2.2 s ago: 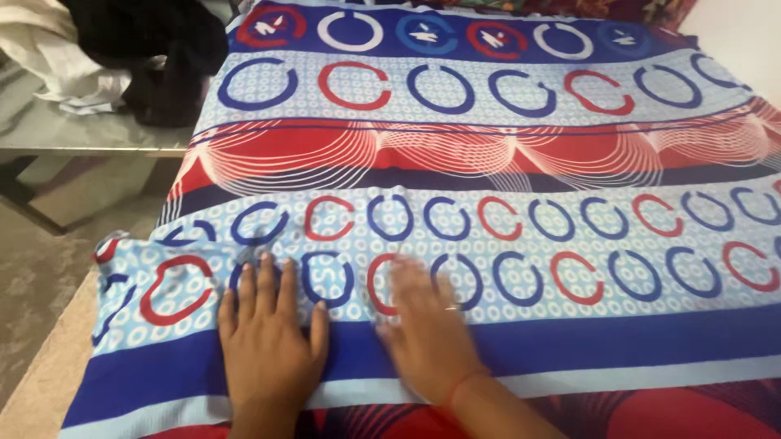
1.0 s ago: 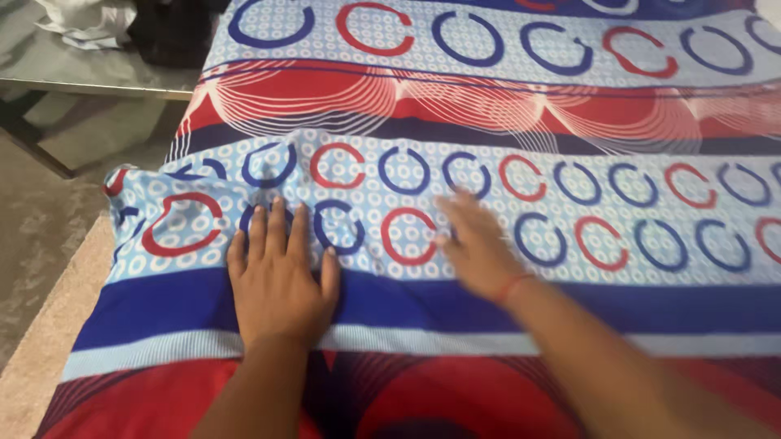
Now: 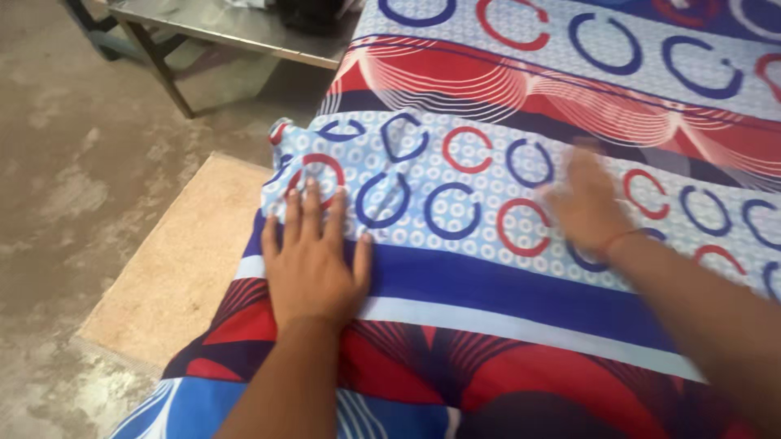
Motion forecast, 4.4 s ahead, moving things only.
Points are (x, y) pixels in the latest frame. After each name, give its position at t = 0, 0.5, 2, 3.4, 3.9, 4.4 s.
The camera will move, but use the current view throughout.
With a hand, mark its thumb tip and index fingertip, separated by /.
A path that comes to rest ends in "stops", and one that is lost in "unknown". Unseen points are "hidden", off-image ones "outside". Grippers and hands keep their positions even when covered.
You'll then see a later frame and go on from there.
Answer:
blue and red patterned bedsheet: (537, 226) (520, 205) (484, 199) (526, 225) (522, 229) (497, 223)
left hand: (366, 238)/(337, 190) (358, 245)/(328, 189) (356, 237)/(324, 190) (343, 233)/(316, 192) (265, 265)/(242, 259) (264, 265)/(253, 276)
right hand: (539, 190)/(568, 143) (298, 218)/(291, 174) (481, 139)/(499, 113) (365, 246)/(358, 194) (341, 273)/(348, 206) (264, 330)/(252, 273)

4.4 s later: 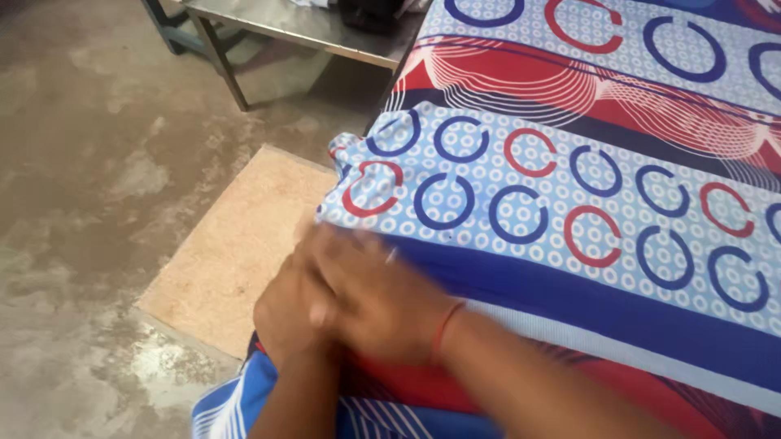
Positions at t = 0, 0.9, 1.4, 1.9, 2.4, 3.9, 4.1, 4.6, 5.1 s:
blue and red patterned bedsheet: (567, 226) (577, 236) (647, 255) (650, 252) (656, 280) (667, 283) (702, 281) (687, 284) (683, 303)
left hand: (329, 252)/(316, 262) (315, 244)/(310, 249) (318, 237)/(304, 244) (662, 266)/(615, 212) outside (762, 302)/(744, 249) (715, 259)/(710, 209) (706, 246)/(707, 197) (780, 315)/outside
right hand: (329, 314)/(318, 259) (421, 217)/(420, 164) (550, 323)/(547, 265) (725, 337)/(773, 295) (685, 316)/(715, 276) outside (734, 261)/(753, 217) outside outside

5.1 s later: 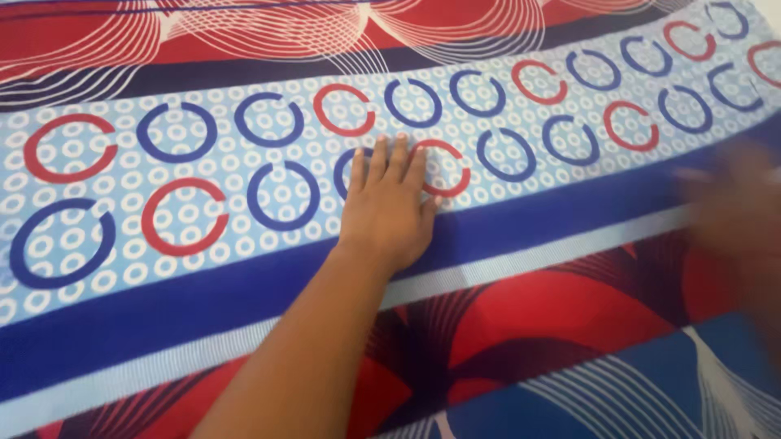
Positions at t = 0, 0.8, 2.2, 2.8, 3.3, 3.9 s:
blue and red patterned bedsheet: (390, 219) (429, 226) (527, 261) (521, 270) (493, 277) (530, 289)
left hand: (433, 198)/(416, 148) (424, 195)/(421, 144) (496, 266)/(498, 226) (518, 295)/(511, 238) (424, 284)/(391, 223) (681, 351)/(661, 271)
right hand: (645, 190)/(674, 158) (742, 249)/(780, 220) (611, 237)/(627, 194) (699, 291)/(737, 272) (761, 379)/outside (591, 312)/(616, 262)

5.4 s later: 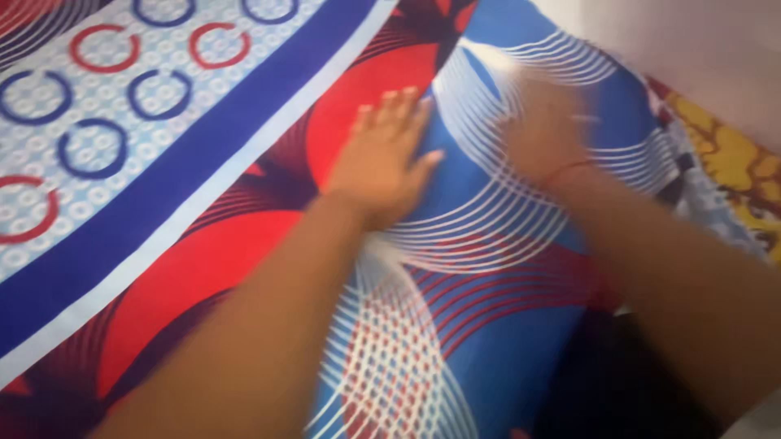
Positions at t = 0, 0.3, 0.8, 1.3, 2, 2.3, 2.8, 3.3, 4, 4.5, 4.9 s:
blue and red patterned bedsheet: (317, 195) (361, 175) (387, 177) (441, 161) (454, 109) (453, 95) (468, 84) (455, 90) (450, 91) (437, 89) (436, 88)
left hand: (435, 152)/(417, 93) (538, 155)/(514, 92) (558, 148)/(528, 89) (592, 160)/(581, 104) (602, 141)/(591, 57) (608, 141)/(595, 48) (613, 135)/(586, 51) (614, 126)/(589, 40) (617, 95)/(579, 58) (611, 96)/(576, 40) (602, 82)/(569, 45)
right hand: (503, 128)/(521, 83) (518, 136)/(541, 84) (660, 128)/(675, 115) (724, 116)/(738, 121) (685, 107)/(678, 90) (660, 117)/(666, 89) (640, 111)/(676, 77) (635, 116)/(659, 85) (620, 95)/(639, 99) (625, 93)/(636, 83) (622, 95)/(633, 84)

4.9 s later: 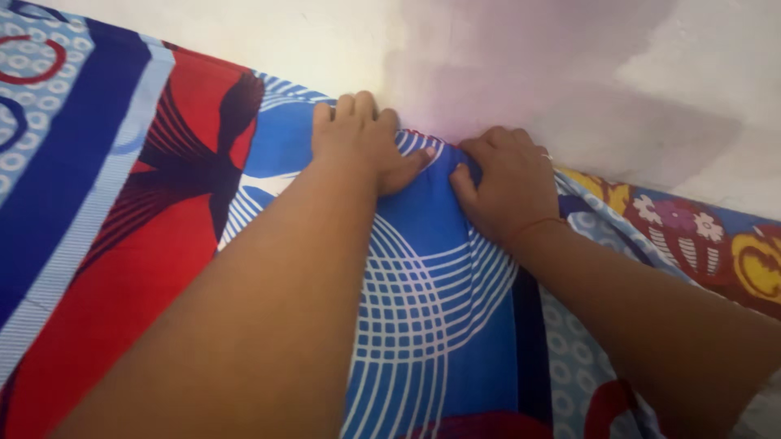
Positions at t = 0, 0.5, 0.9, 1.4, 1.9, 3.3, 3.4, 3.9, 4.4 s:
blue and red patterned bedsheet: (250, 226) (263, 229) (268, 230) (275, 234) (270, 239) (262, 227) (264, 224) (251, 224) (293, 245)
left hand: (432, 155)/(384, 119) (426, 165)/(399, 123) (441, 144)/(392, 126) (435, 159)/(412, 134) (433, 156)/(408, 133) (415, 147)/(402, 136) (403, 142)/(399, 134) (386, 146)/(365, 122) (357, 143)/(345, 113)
right hand: (457, 168)/(463, 151) (457, 167)/(455, 147) (459, 165)/(449, 140) (460, 168)/(458, 145) (462, 166)/(455, 145) (423, 151)/(423, 147) (422, 149)/(423, 146) (395, 150)/(385, 132) (359, 138)/(366, 129)

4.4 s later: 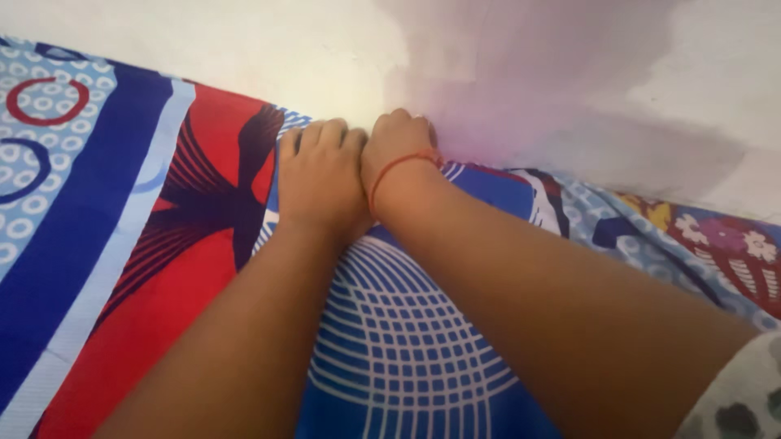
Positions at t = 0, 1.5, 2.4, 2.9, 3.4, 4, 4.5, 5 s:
blue and red patterned bedsheet: (317, 274) (298, 265) (282, 261) (242, 234) (241, 234) (304, 260) (373, 245) (375, 233)
left hand: (380, 169)/(367, 139) (311, 147)/(285, 113) (293, 145)/(283, 111) (288, 152)/(287, 117) (286, 144)/(283, 113) (278, 143)/(280, 122) (283, 154)/(281, 124) (285, 147)/(287, 117)
right hand: (380, 162)/(387, 151) (338, 154)/(330, 133) (305, 163)/(305, 120) (284, 170)/(283, 122) (281, 169)/(282, 121) (291, 174)/(294, 128) (504, 201)/(526, 156) (376, 244)/(395, 173)

